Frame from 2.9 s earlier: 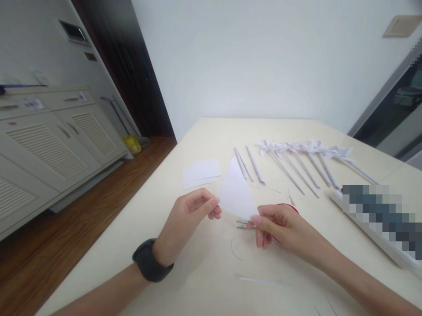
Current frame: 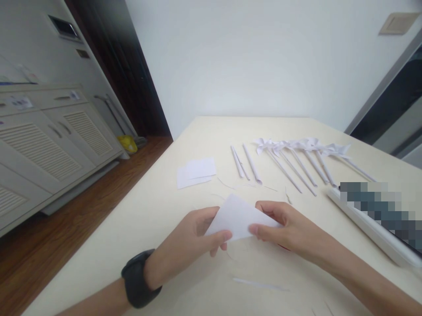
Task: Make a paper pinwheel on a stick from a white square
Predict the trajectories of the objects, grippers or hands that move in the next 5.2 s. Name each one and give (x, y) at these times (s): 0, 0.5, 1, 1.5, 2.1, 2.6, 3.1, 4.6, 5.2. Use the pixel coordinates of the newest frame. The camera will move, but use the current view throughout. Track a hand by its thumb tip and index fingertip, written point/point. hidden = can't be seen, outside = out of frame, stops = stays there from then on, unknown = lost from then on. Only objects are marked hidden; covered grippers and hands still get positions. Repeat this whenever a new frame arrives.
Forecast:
white paper folded into a triangle: (239, 218) (239, 210) (235, 216) (227, 207) (231, 215) (254, 193) (241, 202) (237, 231) (220, 213)
left hand: (233, 230)/(237, 230) (233, 229)/(234, 229) (242, 239)/(250, 236) (230, 228)/(223, 235) (237, 236)/(236, 236) (223, 217)/(217, 221) (231, 218)/(232, 221) (241, 242)/(246, 241) (240, 250)/(244, 251)
right hand: (251, 227)/(258, 232) (246, 231)/(250, 239) (239, 240)/(256, 253) (271, 204)/(284, 216) (240, 227)/(246, 234) (265, 208)/(267, 212) (251, 217)/(249, 220) (262, 233)/(241, 220) (241, 236)/(249, 256)

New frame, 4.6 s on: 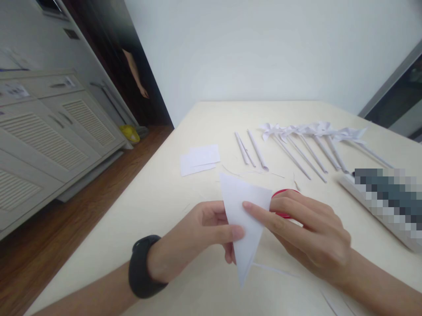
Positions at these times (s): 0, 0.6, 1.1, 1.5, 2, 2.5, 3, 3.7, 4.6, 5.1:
white paper folded into a triangle: (245, 218) (226, 200) (221, 208) (211, 197) (231, 211) (212, 200) (212, 196) (196, 211) (175, 203) (173, 208)
red-handled scissors: (274, 211) (274, 211) (274, 211) (274, 211) (274, 211) (274, 211) (274, 211) (274, 211) (282, 217) (283, 224)
left hand: (251, 228)/(255, 228) (248, 236)/(252, 237) (252, 250)/(253, 262) (240, 218)/(235, 252) (238, 227)/(233, 253) (227, 210)/(229, 235) (225, 212)/(229, 236) (234, 224)/(222, 258) (219, 212)/(212, 245) (221, 210)/(206, 251)
right hand: (271, 219)/(250, 206) (248, 222)/(258, 242) (248, 226)/(258, 246) (249, 231)/(265, 250) (248, 233)/(246, 239) (262, 210)/(261, 213) (247, 233)/(251, 243) (262, 220)/(262, 234) (274, 234)/(274, 223) unknown

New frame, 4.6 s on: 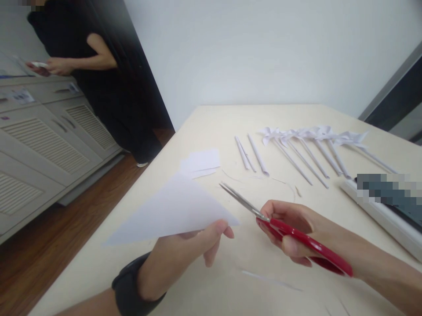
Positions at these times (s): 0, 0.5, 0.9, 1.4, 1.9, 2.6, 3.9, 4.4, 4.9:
white paper folded into a triangle: (174, 212) (172, 217) (174, 219) (175, 218) (176, 219) (180, 220) (181, 216) (188, 223) (188, 225)
red-handled scissors: (284, 228) (285, 236) (285, 244) (287, 255) (285, 254) (283, 256) (279, 258) stops
left hand: (219, 221)/(211, 256) (221, 219)/(205, 263) (219, 228)/(204, 267) (220, 226)/(203, 266) (221, 228)/(230, 249) (228, 224)/(234, 255) (223, 222)/(233, 250) (235, 230)/(239, 263) (235, 230)/(241, 264)

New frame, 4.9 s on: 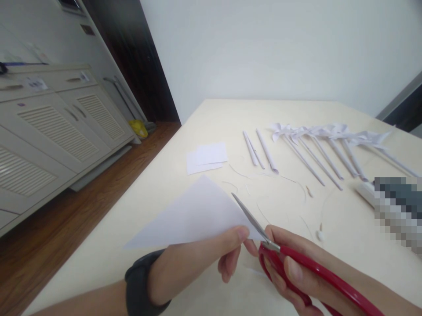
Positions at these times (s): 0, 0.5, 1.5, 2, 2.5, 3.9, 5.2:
white paper folded into a triangle: (196, 218) (199, 217) (206, 214) (206, 215) (201, 220) hidden (213, 224)
left hand: (246, 227)/(251, 262) (246, 229)/(246, 265) (241, 220)/(217, 271) stops
right hand: (281, 256)/(277, 267) (278, 255)/(273, 266) (280, 258)/(279, 276) (278, 257)/(280, 273) (284, 266)/(282, 269) (277, 259)/(281, 275) (275, 265)/(278, 277)

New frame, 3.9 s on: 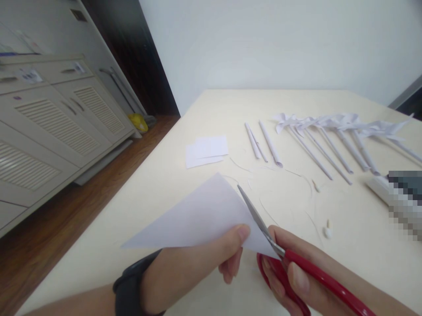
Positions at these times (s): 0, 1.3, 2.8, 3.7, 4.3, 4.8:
white paper folded into a triangle: hidden (212, 222) (214, 223) (222, 227) (222, 230) (222, 230)
right hand: (285, 266)/(288, 279) (283, 273)/(284, 282) (278, 260)/(276, 280) (277, 267)/(275, 278) (285, 269)/(268, 283) (283, 274)/(252, 285)

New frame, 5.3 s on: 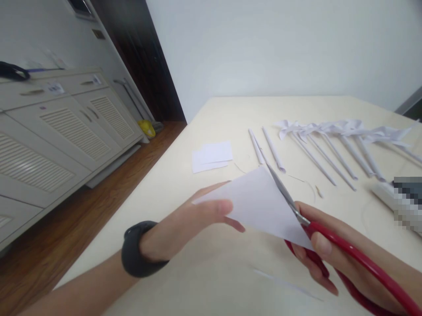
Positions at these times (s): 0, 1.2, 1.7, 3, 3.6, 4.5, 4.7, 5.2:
white paper folded into a triangle: (258, 202) (242, 247) (242, 247) (245, 256) (246, 260) (269, 290) (263, 251) (270, 263)
red-handled scissors: (318, 237) hidden (304, 260) (301, 264) (314, 238) (280, 210) stops
left hand: (236, 201)/(249, 209) (251, 220)/(246, 227) (252, 219)/(247, 228) (255, 228)/(252, 236) (256, 231)/(242, 241) (264, 271)/(254, 276) (242, 238)/(240, 243) (250, 222)/(247, 232)

